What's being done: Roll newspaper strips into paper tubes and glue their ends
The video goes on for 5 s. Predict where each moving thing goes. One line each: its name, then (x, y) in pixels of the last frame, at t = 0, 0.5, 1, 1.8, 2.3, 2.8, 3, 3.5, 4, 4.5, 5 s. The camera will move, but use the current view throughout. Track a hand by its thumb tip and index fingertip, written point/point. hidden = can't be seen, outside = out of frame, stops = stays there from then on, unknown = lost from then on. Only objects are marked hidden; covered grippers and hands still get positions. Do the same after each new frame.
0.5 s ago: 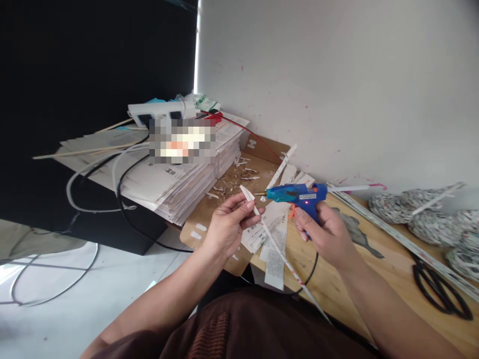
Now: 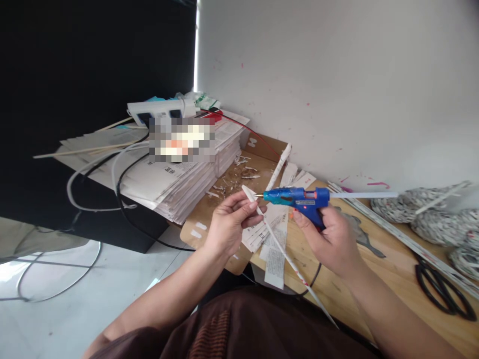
blue hot glue gun: (303, 199) (301, 203) (310, 199) (302, 198) (297, 181) (257, 181) (256, 185) (261, 186) stops
rolled paper tube: (288, 260) (288, 259) (287, 261) (285, 259) (278, 259) (281, 263) (287, 261) (316, 270) (322, 273) (331, 271) (343, 287)
left hand: (259, 204)/(252, 195) (257, 205)/(251, 197) (254, 206)/(250, 198) (253, 207)/(249, 197) (244, 207)/(240, 198) (243, 211)/(237, 208) (244, 209)/(238, 206) (267, 214)/(265, 210) (282, 219)/(278, 216) (299, 225)/(292, 222) (309, 232)/(299, 232)
right hand: (296, 214)/(298, 209) (294, 217)/(295, 204) (297, 215)/(300, 204) (292, 217)/(293, 202) (289, 189)/(288, 197) (255, 175)/(252, 189) (257, 185)/(263, 205) (279, 226)/(276, 244) (302, 242)/(294, 259) (319, 260)/(309, 272) (333, 273)/(321, 286)

